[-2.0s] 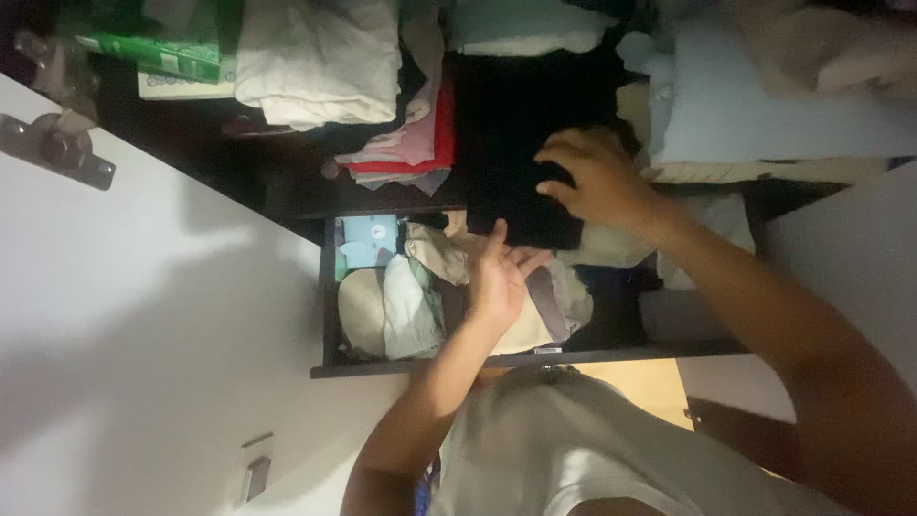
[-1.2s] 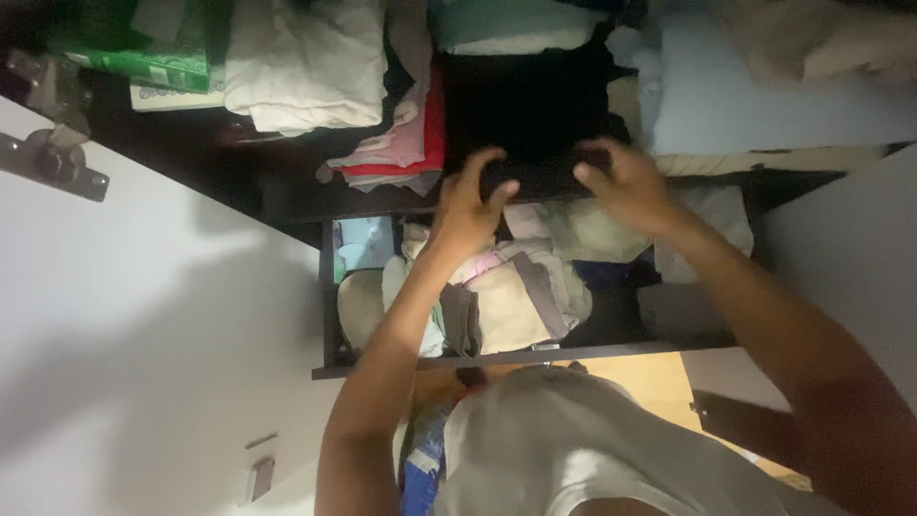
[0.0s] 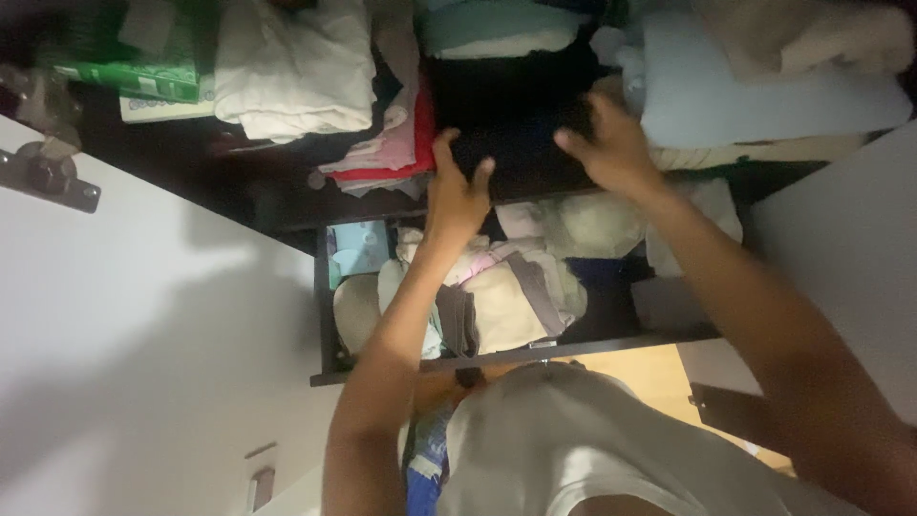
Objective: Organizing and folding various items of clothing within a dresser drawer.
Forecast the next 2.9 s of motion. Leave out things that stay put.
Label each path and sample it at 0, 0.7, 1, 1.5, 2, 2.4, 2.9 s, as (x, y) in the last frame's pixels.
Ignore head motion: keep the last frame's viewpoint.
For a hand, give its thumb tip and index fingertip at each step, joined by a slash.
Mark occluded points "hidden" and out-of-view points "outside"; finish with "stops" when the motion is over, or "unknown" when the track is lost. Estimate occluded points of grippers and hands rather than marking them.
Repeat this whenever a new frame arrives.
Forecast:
black underwear: (510, 132) (518, 113) (513, 113) (512, 114) (526, 156) (573, 243) (741, 302)
left hand: (485, 162)/(451, 128) (524, 135)/(511, 83) (505, 130)/(496, 90) (501, 154)/(491, 109) (486, 212)/(489, 149) (518, 242)/(548, 205) (685, 320)/(703, 265)
right hand: (556, 136)/(575, 100) (499, 124)/(507, 76) (499, 123)/(513, 82) (501, 140)/(509, 97) unknown

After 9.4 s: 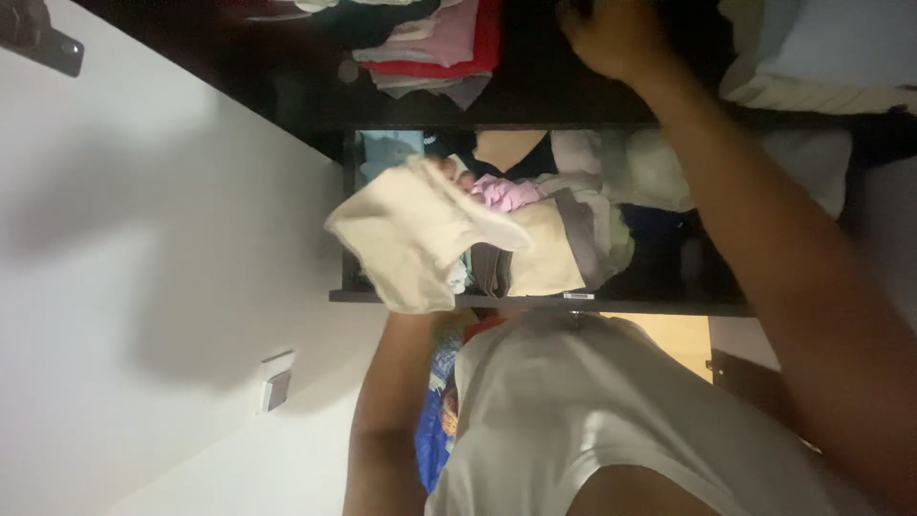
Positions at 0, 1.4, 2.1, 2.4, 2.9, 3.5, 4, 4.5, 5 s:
beige underwear: (413, 232) (621, 50) (640, 48) (627, 70) (625, 57) (628, 12) (625, 12) (638, 7) (637, 1)
left hand: (382, 193)/(416, 163) (533, 143)/(533, 104) (575, 120)/(585, 102) (563, 171)/(598, 142) (572, 152)/(592, 133) (569, 38)/outside (596, 144)/(616, 80) (588, 81)/(593, 73) (610, 15)/outside
right hand: (562, 12)/(579, 13) (639, 123)/(670, 29) (681, 150)/(700, 139) (662, 211)/(658, 151) (651, 158)/(621, 122) (638, 49)/outside (632, 109)/(643, 30) (653, 84)/(653, 58) outside

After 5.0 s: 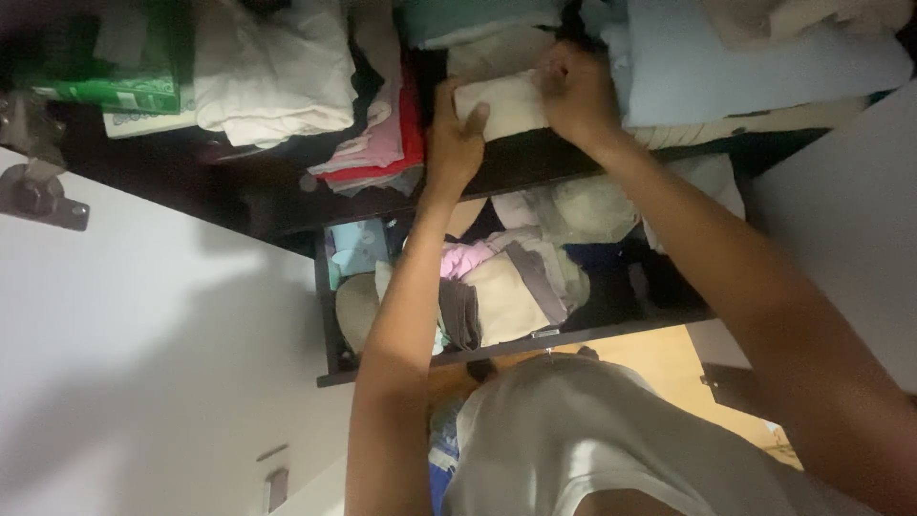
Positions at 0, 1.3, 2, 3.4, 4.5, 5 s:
beige underwear: (502, 89) (509, 111) (529, 144) (711, 275) (653, 243) (653, 243)
left hand: (485, 103)/(465, 75) (491, 108)/(470, 79) (499, 143)/(486, 123) (702, 304)/(725, 272) (630, 239)/(626, 190) (627, 261)/(621, 188)
right hand: (544, 71)/(544, 70) (538, 97)/(533, 53) (526, 181)/(517, 126) (696, 289)/(727, 252) (474, 67)/(488, 69) (466, 61)/(483, 64)

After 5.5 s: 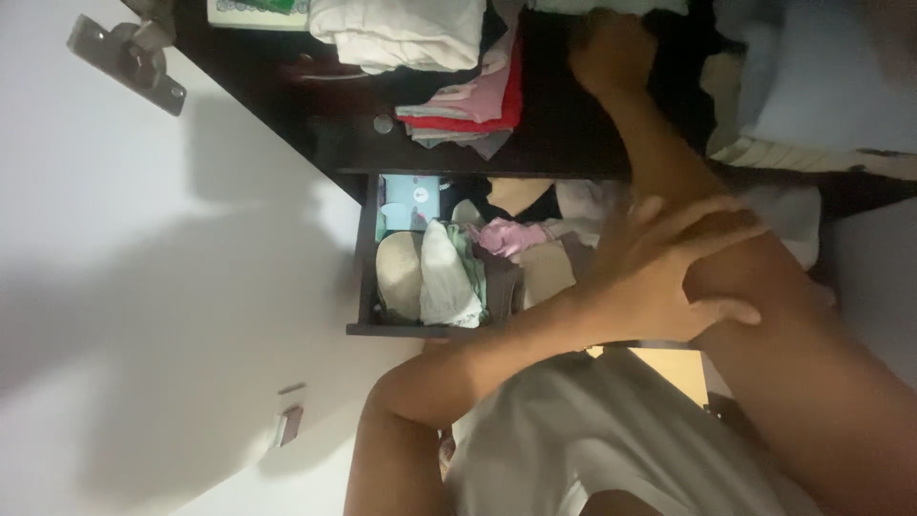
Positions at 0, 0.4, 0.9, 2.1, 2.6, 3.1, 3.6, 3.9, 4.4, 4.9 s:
dark navy bra: (463, 192) (463, 192) (488, 186) (435, 243) (348, 344) (545, 311) (586, 356) (594, 367) (619, 436) (547, 389)
peach garment: (519, 193) (519, 193) (519, 193) (516, 197) (469, 201) stops
left hand: (744, 316)/(764, 231) (657, 255)/(748, 224) (514, 210)/(515, 200) (407, 295)/(397, 293) (318, 396)/(281, 341) (476, 394)/(523, 358) (578, 357)/(555, 308) (593, 393)/(571, 317) (487, 463)/(510, 397) (446, 447)/(459, 428)
right hand: (576, 35)/(589, 32) (581, 45)/(590, 27) (622, 130)/(636, 127) (495, 214)/(497, 199) (504, 348)/(491, 294) (613, 307)/(582, 267) (612, 309)/(620, 307) (610, 326)/(613, 312) (750, 449)/(706, 413) (553, 239)/(547, 218)

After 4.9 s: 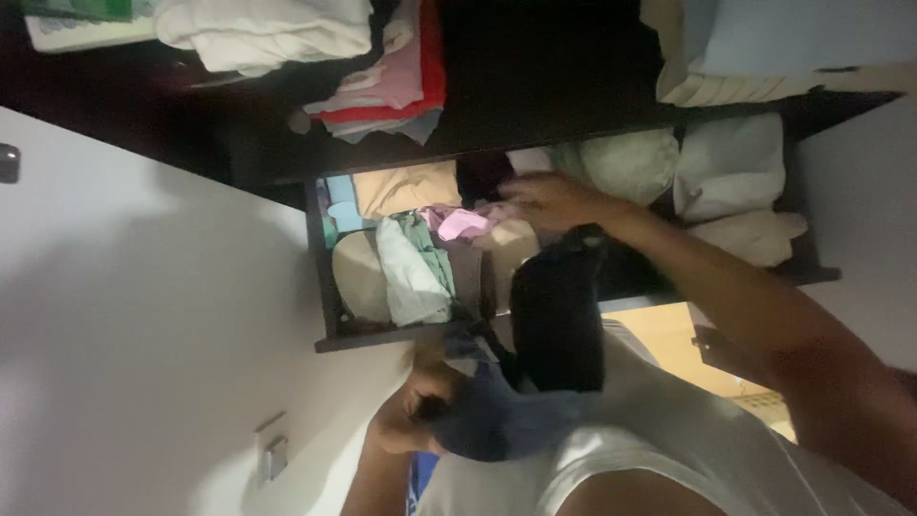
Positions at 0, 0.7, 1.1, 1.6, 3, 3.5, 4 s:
dark navy bra: (533, 365) (523, 353) (536, 366) (539, 368) (520, 258) (370, 195) (423, 206)
bunch of black and purple garments: (483, 176) (467, 164) (518, 193) (573, 20) (563, 70) stops
peach garment: (407, 189) (414, 183) (425, 226) (467, 195) stops
left hand: (435, 450)/(446, 426) (410, 459)/(428, 415) (418, 462)/(432, 413) (424, 461)/(450, 423) (430, 277)/(434, 241) (375, 299)/(373, 264) (392, 302)/(406, 259)
right hand: (514, 210)/(505, 189) (489, 181)/(471, 160) (580, 199)/(558, 140) (635, 38)/outside (546, 307)/(533, 257) (663, 231)/(642, 197) (602, 245)/(503, 233)

